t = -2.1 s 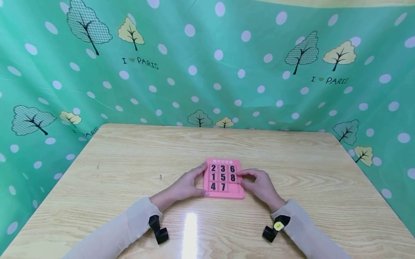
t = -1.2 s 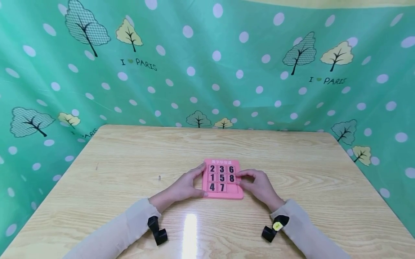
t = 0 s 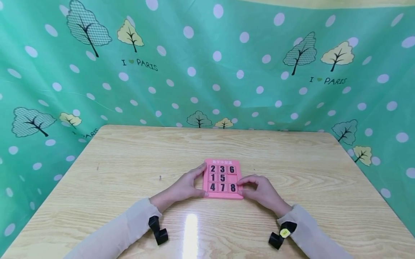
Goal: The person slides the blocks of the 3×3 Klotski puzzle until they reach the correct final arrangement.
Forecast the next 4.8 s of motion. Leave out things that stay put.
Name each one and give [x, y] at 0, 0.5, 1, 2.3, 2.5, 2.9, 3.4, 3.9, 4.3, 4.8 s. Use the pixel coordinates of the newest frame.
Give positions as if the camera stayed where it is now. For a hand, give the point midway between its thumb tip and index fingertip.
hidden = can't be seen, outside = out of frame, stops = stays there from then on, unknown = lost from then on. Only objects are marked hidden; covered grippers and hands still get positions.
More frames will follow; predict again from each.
pink number 6 tile: [231, 170] [231, 170] [231, 170] [232, 172] [232, 174] [232, 178] stops
right hand: [236, 190] [236, 184] [235, 172] [234, 174] [234, 175] [235, 179] [236, 180] [233, 176] [225, 171] [219, 169]

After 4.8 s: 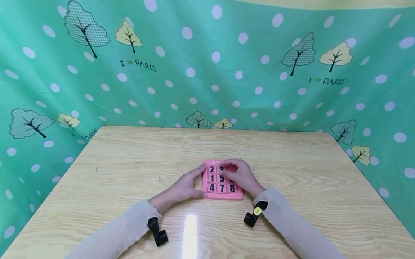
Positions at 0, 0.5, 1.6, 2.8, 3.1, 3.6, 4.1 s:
pink number 3 tile: [221, 170] [221, 169] [224, 170] [230, 170] stops
right hand: [218, 169] [215, 170] [218, 170] [220, 170] [213, 170] [208, 168] [206, 168]

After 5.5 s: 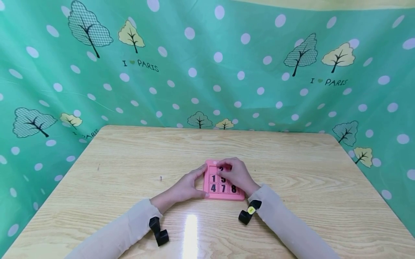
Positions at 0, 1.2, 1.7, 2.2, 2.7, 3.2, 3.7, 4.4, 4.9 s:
pink number 1 tile: [213, 179] [214, 179] [214, 178] [214, 173] stops
right hand: [214, 170] [215, 178] [215, 178] [214, 174] [214, 171] [215, 170] [216, 178] [216, 189] [215, 189]

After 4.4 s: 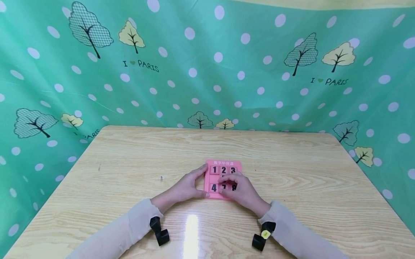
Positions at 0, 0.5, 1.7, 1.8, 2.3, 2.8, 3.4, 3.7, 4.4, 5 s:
pink number 4 tile: [214, 188] [214, 187] [214, 180] stops
pink number 7 tile: [224, 188] [224, 188] [224, 188] [224, 188] [224, 188] [224, 188] [224, 188] [222, 188] [214, 188] [214, 188]
right hand: [216, 189] [216, 189] [214, 180] [215, 180] [218, 182] [227, 191] [228, 191] [224, 191] [217, 190] [220, 190]

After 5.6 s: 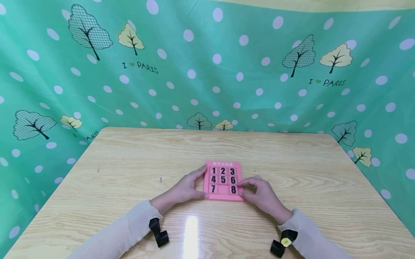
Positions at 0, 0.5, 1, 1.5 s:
pink number 8 tile: [233, 190] [232, 190] [227, 189] [223, 189]
right hand: [237, 192] [237, 192] [231, 192] [227, 192]

